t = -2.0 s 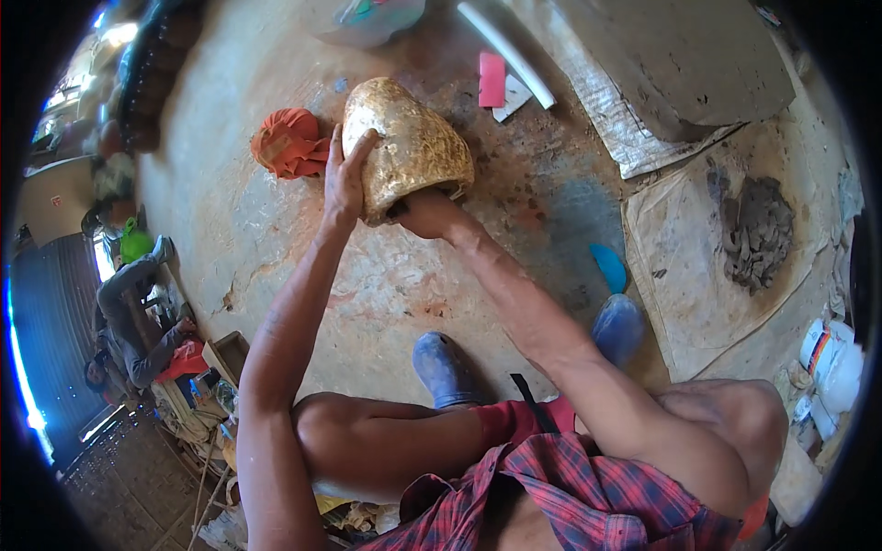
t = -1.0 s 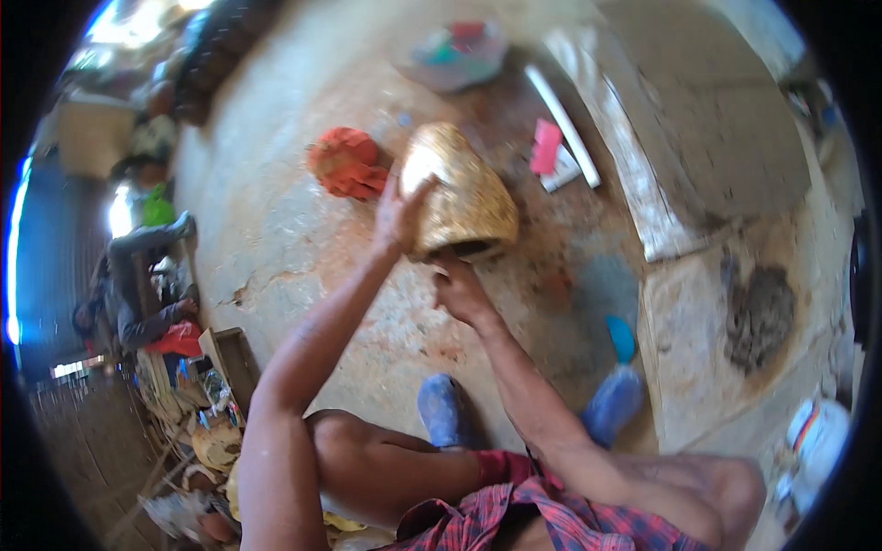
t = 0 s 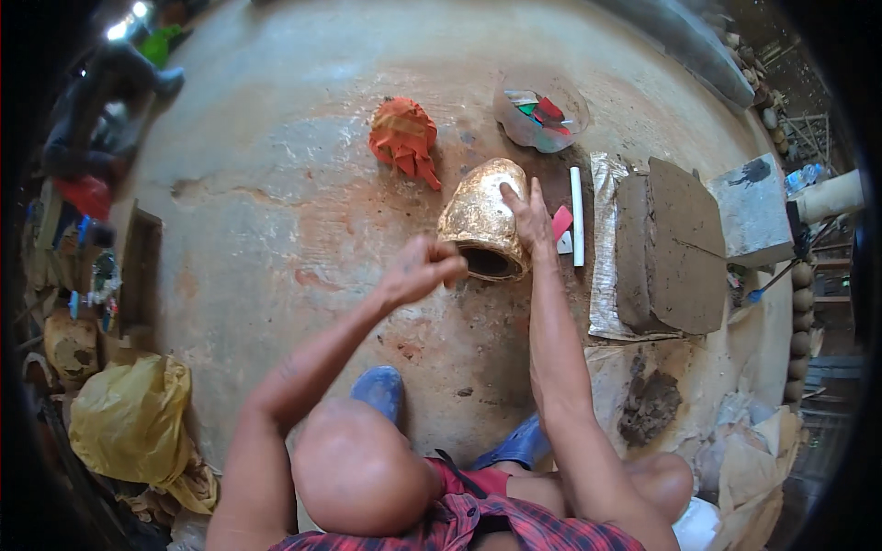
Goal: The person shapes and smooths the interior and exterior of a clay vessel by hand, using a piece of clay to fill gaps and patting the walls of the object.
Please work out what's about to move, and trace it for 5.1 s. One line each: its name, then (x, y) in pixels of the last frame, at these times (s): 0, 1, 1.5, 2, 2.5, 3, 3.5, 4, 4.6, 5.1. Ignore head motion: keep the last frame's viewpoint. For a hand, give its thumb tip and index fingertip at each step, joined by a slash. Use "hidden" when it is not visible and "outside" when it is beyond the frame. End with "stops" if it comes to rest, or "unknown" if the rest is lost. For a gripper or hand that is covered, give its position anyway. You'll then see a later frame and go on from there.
left hand: (462, 265)/(459, 273) (521, 255)/(521, 236) (515, 242)/(514, 222) (518, 240)/(517, 218) (523, 247)/(522, 224) (509, 241)/(513, 217) (501, 296)/(515, 272) (509, 293)/(506, 266) (458, 331)/(464, 309) (470, 355)/(481, 338)
right hand: (506, 187)/(534, 183) (513, 205)/(535, 205) (514, 204)/(535, 203) (514, 200)/(532, 203) (510, 199)/(531, 204) (508, 195)/(524, 199) (520, 194)/(529, 202) (508, 182)/(527, 186) (636, 410)/(640, 433) (632, 418)/(636, 425)

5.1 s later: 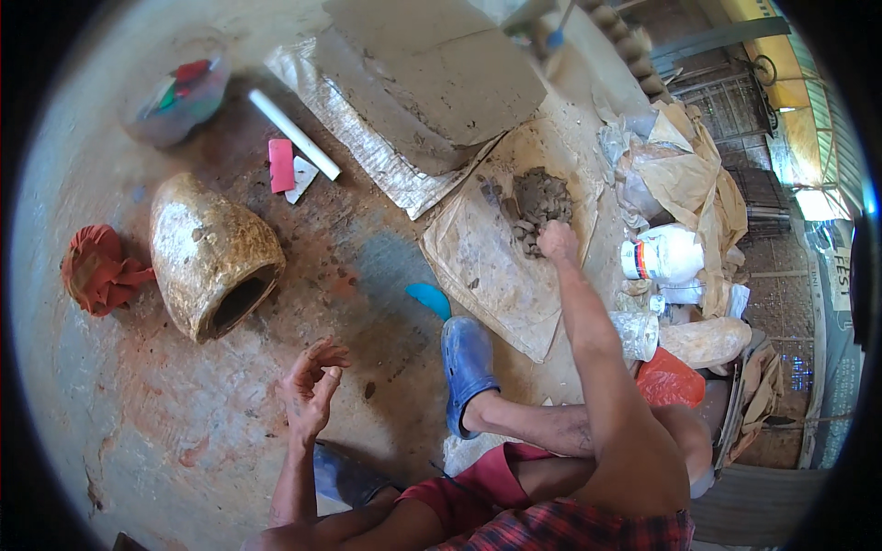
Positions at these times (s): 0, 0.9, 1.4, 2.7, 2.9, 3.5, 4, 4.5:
small roll of gray clay: (544, 241) (590, 186) (263, 361) (227, 453) (245, 430) (273, 416) (250, 294) hidden
left hand: (338, 368)/(331, 338) (390, 352)/(380, 310) (218, 317)/(247, 247) (154, 491)/(141, 294) (156, 464)/(170, 290) (199, 422)/(231, 326) (157, 271)/(137, 228) (206, 244)/(185, 215)
right hand: (542, 232)/(551, 232) (581, 185)/(590, 178) (253, 429)/(191, 267) (210, 473)/(170, 246) (246, 485)/(165, 303) (263, 400)/(264, 293) (253, 309)/(249, 287) (196, 259)/(196, 223)

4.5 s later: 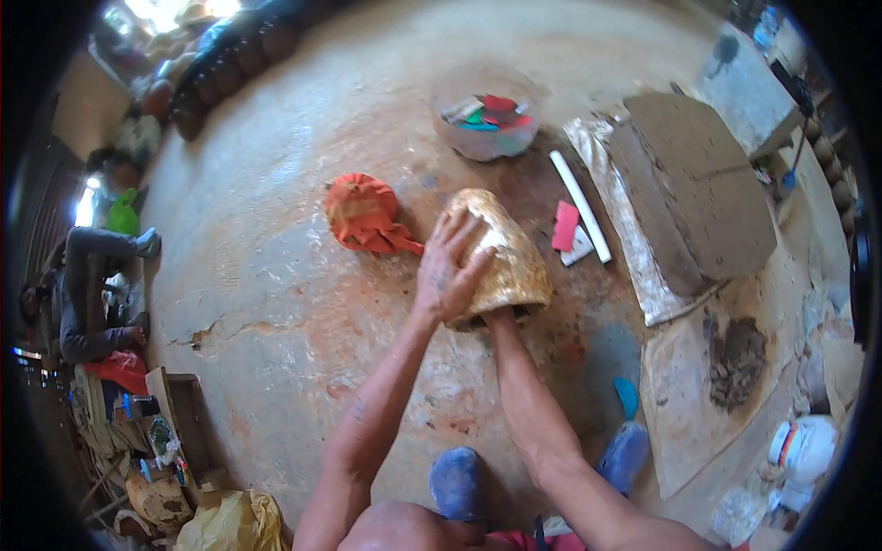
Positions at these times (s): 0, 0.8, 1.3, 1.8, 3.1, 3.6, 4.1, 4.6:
mottled gold and white hollow mold: (495, 258) (497, 255) (499, 255) (497, 253) (498, 270) (501, 274) (495, 276) (504, 279)
left hand: (491, 254)/(479, 221) (509, 259)/(490, 221) (516, 269)/(494, 223) (513, 266)/(491, 221) (473, 253)/(468, 214) (477, 251)/(474, 211) (477, 247)/(472, 208) (479, 340)/(464, 250)
right hand: (459, 258)/(471, 230) (494, 256)/(504, 231) (489, 261)/(497, 236) (484, 264)/(490, 240) (452, 291)/(446, 268) (464, 310)/(456, 303) (475, 334)/(458, 322) (454, 278)/(452, 267)

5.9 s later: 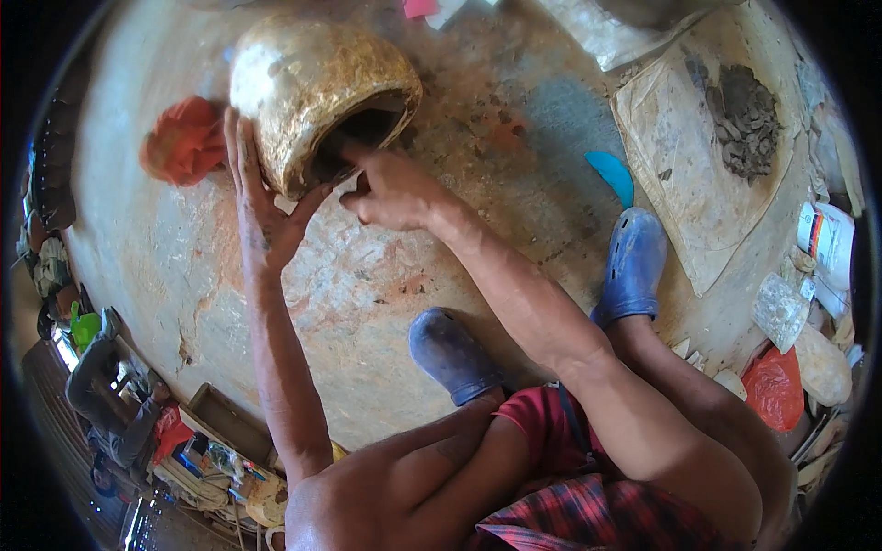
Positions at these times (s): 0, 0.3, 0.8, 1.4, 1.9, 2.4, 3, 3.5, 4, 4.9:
mottled gold and white hollow mold: (322, 103) (321, 101) (322, 99) (331, 81) (318, 84) (315, 92) stops
small roll of gray clay: hidden hidden hidden hidden hidden hidden hidden (769, 108) (756, 127) hidden
left hand: (330, 186)/(243, 115) (323, 185)/(245, 111) (328, 187)/(244, 112) (339, 176)/(260, 102) (312, 190)/(262, 105) (285, 184)/(254, 110) (295, 190)/(253, 122) (297, 183)/(252, 118) (290, 181)/(246, 120) (351, 228)/(336, 61)
right hand: (349, 199)/(337, 150) (329, 228)/(315, 180) (328, 147)/(320, 124) (363, 171)/(348, 157) (329, 182)/(340, 182) (632, 103)/(644, 123) (737, 111)/(761, 125) (764, 103)/(777, 116) (755, 125)/(761, 121) (398, 423)/(420, 79)

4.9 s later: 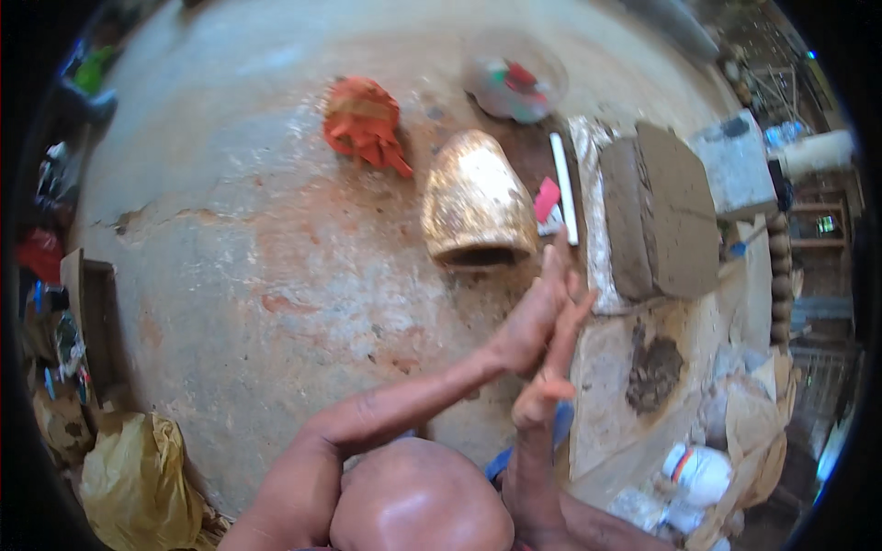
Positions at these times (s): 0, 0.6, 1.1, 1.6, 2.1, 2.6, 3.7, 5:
small roll of gray clay: hidden hidden (556, 354) (547, 335) (496, 278) hidden hidden hidden
left hand: (570, 304)/(563, 237) (568, 345)/(591, 250) (539, 294)/(585, 248) (519, 277)/(567, 258) (505, 298)/(505, 286) (502, 254)/(499, 231) (512, 235)/(504, 209) (513, 241)/(504, 210)
right hand: (577, 370)/(598, 280) (603, 351)/(624, 283) (564, 316)/(625, 255) (598, 310)/(615, 261) (484, 163)/(510, 142) (496, 174)/(513, 165) (503, 179)/(517, 173) (501, 174)/(524, 165)

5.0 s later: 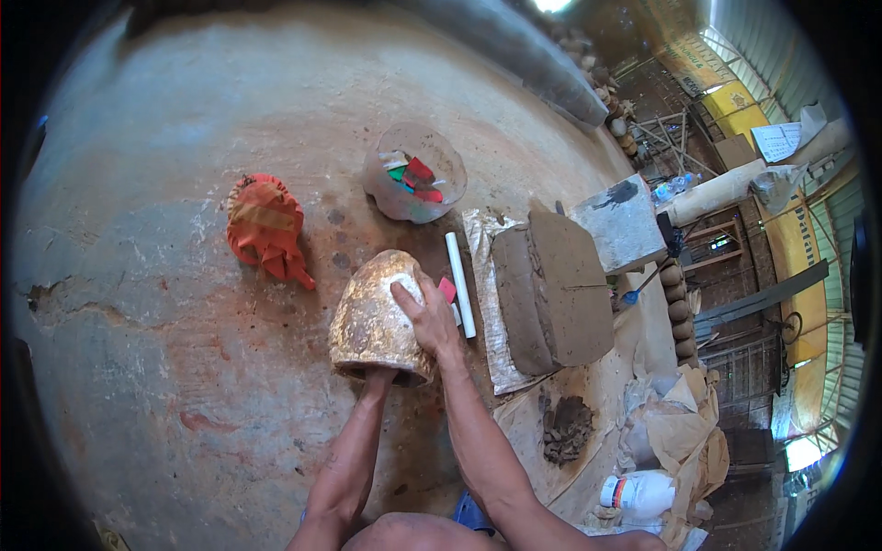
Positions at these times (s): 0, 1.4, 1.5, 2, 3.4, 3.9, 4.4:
left hand: (406, 344)/(394, 314) (410, 350)/(414, 325) (407, 368)/(413, 346) (409, 393)/(411, 369) (407, 316)/(401, 292) (412, 351)/(416, 327) (399, 385)/(399, 375)
right hand: (393, 288)/(413, 271) (403, 273)/(420, 259) stops

